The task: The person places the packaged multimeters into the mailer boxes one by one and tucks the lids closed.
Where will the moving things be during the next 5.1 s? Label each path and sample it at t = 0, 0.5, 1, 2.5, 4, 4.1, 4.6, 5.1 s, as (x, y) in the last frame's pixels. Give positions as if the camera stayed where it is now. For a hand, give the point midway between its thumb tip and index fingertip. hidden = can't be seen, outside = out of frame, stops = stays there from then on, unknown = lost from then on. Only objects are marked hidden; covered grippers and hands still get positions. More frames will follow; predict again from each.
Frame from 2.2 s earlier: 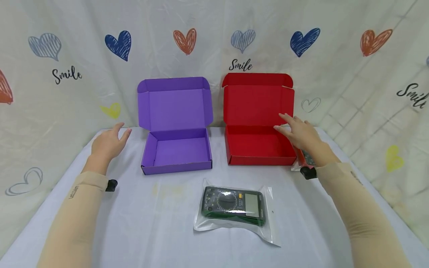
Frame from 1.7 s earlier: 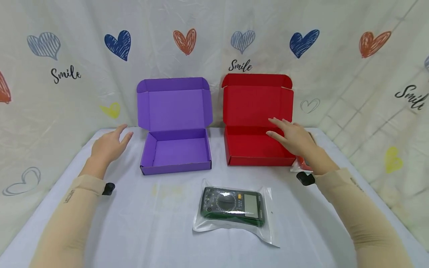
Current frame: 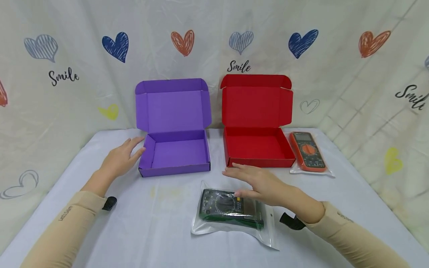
green multimeter in plastic bag: (232, 209) (232, 209) (232, 209) (231, 209) (225, 183) (224, 181) (215, 171) (209, 161)
left hand: (149, 143) (151, 149) (154, 153) (152, 157) stops
right hand: (234, 184) (222, 201) (223, 207) (224, 215) (222, 188) (221, 186) (213, 176) (208, 166)

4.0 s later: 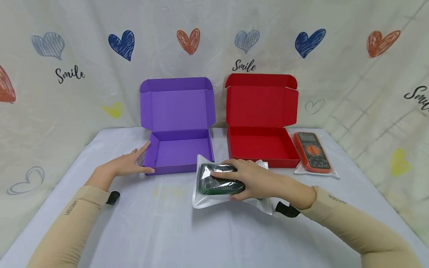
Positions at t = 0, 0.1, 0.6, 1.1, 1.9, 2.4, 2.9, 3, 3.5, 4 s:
green multimeter in plastic bag: (229, 182) (228, 181) (219, 170) (214, 161) (204, 146) (196, 141) (186, 137) (184, 138) (178, 138) (181, 145)
right hand: (227, 187) (225, 186) (218, 176) (213, 165) (202, 150) (195, 145) (182, 142) (181, 141) (174, 141) (177, 148)

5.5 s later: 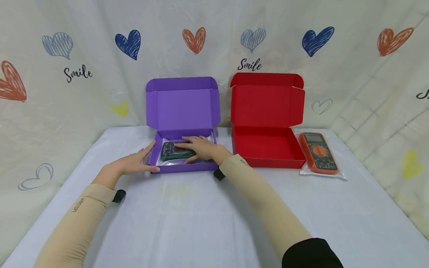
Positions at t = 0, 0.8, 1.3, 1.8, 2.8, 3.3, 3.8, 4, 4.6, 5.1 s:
left hand: (162, 154) (163, 154) (163, 155) (163, 151) (149, 126) (142, 114) (141, 110) (142, 110) (150, 113) (153, 112)

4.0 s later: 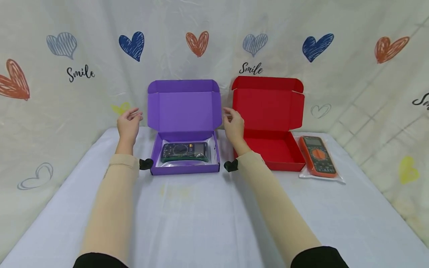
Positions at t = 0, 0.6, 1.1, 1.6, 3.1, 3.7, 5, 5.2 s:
left hand: (144, 111) (151, 114) (154, 114) (156, 113) (154, 116) (157, 121) (149, 122) (148, 124)
right hand: (230, 111) (228, 112) (226, 112) (228, 113) (227, 120) (222, 124) (221, 131) (223, 131)

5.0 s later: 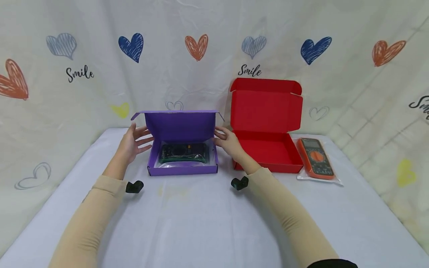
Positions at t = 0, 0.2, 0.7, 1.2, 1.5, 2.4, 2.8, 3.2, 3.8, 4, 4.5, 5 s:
purple mailer box: (182, 141) (182, 142) (182, 141) (182, 141) (181, 142) (182, 143) (182, 144) (182, 146) stops
left hand: (147, 123) (147, 124) (140, 118) (143, 114) (149, 114) (152, 121) (153, 123) (155, 130) (155, 140) (155, 143) (155, 145) (157, 147)
right hand: (220, 132) (221, 132) (224, 124) (224, 118) (223, 115) (222, 124) (222, 128) (220, 134) (219, 143) (218, 146) (217, 149) (217, 152)

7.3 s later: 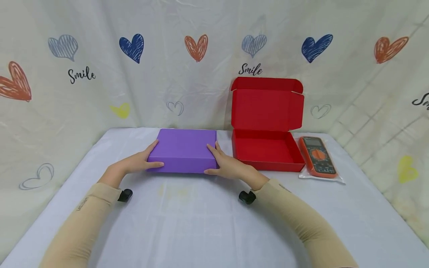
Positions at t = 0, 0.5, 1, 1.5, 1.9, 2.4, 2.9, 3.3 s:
left hand: (165, 151) (166, 153) (166, 154) (166, 154) (166, 154) (167, 152) (154, 158) (152, 163)

